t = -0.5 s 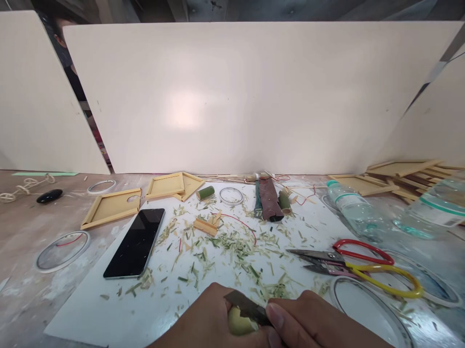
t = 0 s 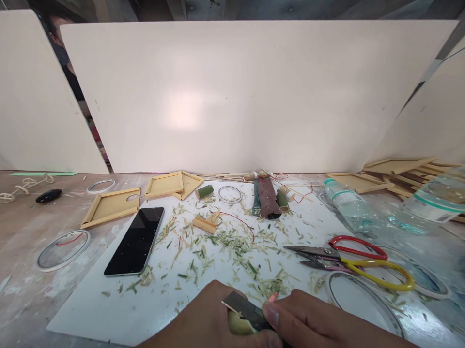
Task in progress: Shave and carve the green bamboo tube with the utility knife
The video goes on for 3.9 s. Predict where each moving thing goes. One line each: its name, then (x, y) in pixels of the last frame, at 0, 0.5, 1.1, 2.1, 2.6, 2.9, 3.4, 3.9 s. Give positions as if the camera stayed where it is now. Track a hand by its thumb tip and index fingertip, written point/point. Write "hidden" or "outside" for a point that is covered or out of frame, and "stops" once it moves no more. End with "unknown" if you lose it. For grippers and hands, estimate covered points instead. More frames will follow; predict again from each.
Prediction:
pale green shaved bamboo tube: (238, 324) (241, 320) (257, 297) (257, 293) (247, 274) (247, 272) (247, 278) (241, 263)
red and black utility knife: hidden (281, 319) (276, 279) (281, 269) (287, 267) (283, 258) (283, 267) (282, 262)
left hand: outside/(246, 346) outside/(266, 347) (268, 298)/(259, 263) (277, 318)/(270, 286) (263, 273)/(257, 281) (268, 287)/(259, 273) (266, 299)/(260, 290) (261, 276)/(253, 276)

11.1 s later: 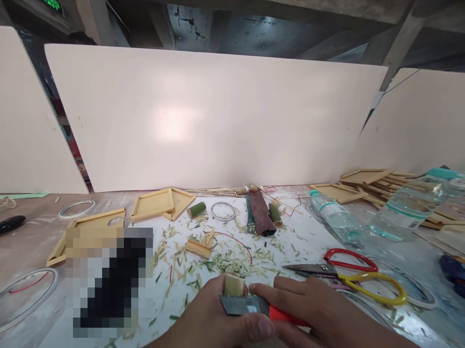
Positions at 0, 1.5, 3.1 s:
left hand: (280, 324)/(260, 312) (272, 328)/(242, 309) (265, 284)/(244, 304)
right hand: (264, 323)/(258, 317) (272, 320)/(260, 305) unknown

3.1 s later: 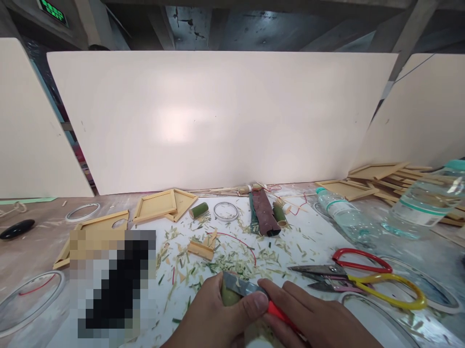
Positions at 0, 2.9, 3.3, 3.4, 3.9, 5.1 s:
pale green shaved bamboo tube: (231, 293) (235, 290) (233, 294) (234, 294) (241, 297) (227, 299)
red and black utility knife: hidden hidden (284, 278) (286, 273) (298, 283) (280, 284)
left hand: (268, 286)/(248, 306) (273, 329)/(246, 295) (265, 292)/(248, 295) (255, 280)/(247, 289) (248, 268)/(248, 281) (229, 309)/(227, 284)

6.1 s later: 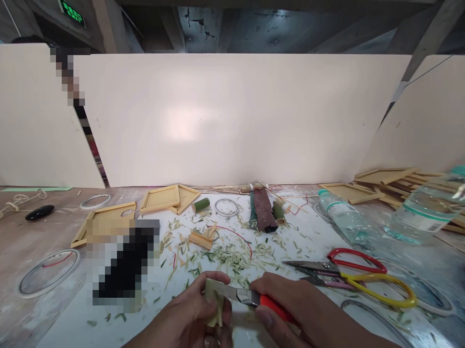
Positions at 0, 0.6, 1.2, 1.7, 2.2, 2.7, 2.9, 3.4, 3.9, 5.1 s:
red and black utility knife: (264, 302) (251, 331) (262, 284) (254, 323) (259, 288) (258, 301) (255, 313) (251, 313) (265, 278) (268, 262)
left hand: (225, 298)/(228, 281) (246, 341)/(232, 316) (247, 300)/(233, 307) outside/(228, 319) (244, 297)/(227, 316) (239, 307)/(238, 309) (241, 332)/(237, 309) (250, 301)/(231, 313) (239, 304)/(235, 299) (245, 307)/(232, 317)
right hand: (253, 305)/(262, 321) (241, 341)/(231, 311) (260, 288)/(247, 266) (243, 336)/(240, 316) (264, 298)/(251, 268) (251, 303)/(244, 292) (247, 325)/(240, 304) (253, 324)/(240, 290) (261, 281)/(249, 265) (263, 264)/(256, 255)

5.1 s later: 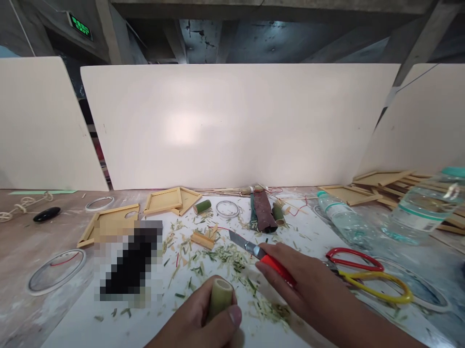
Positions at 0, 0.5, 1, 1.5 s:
pale green shaved bamboo tube: (221, 299) (245, 325) (237, 274) (238, 280)
red and black utility knife: (267, 260) (273, 263) (276, 275) (287, 276)
left hand: (245, 299)/(233, 311) (258, 331)/(270, 317) (239, 285)/(242, 264) (243, 292)/(234, 273)
right hand: (263, 261)/(256, 253) (262, 261)/(264, 266) (247, 272)/(258, 284) (255, 271)/(262, 281)

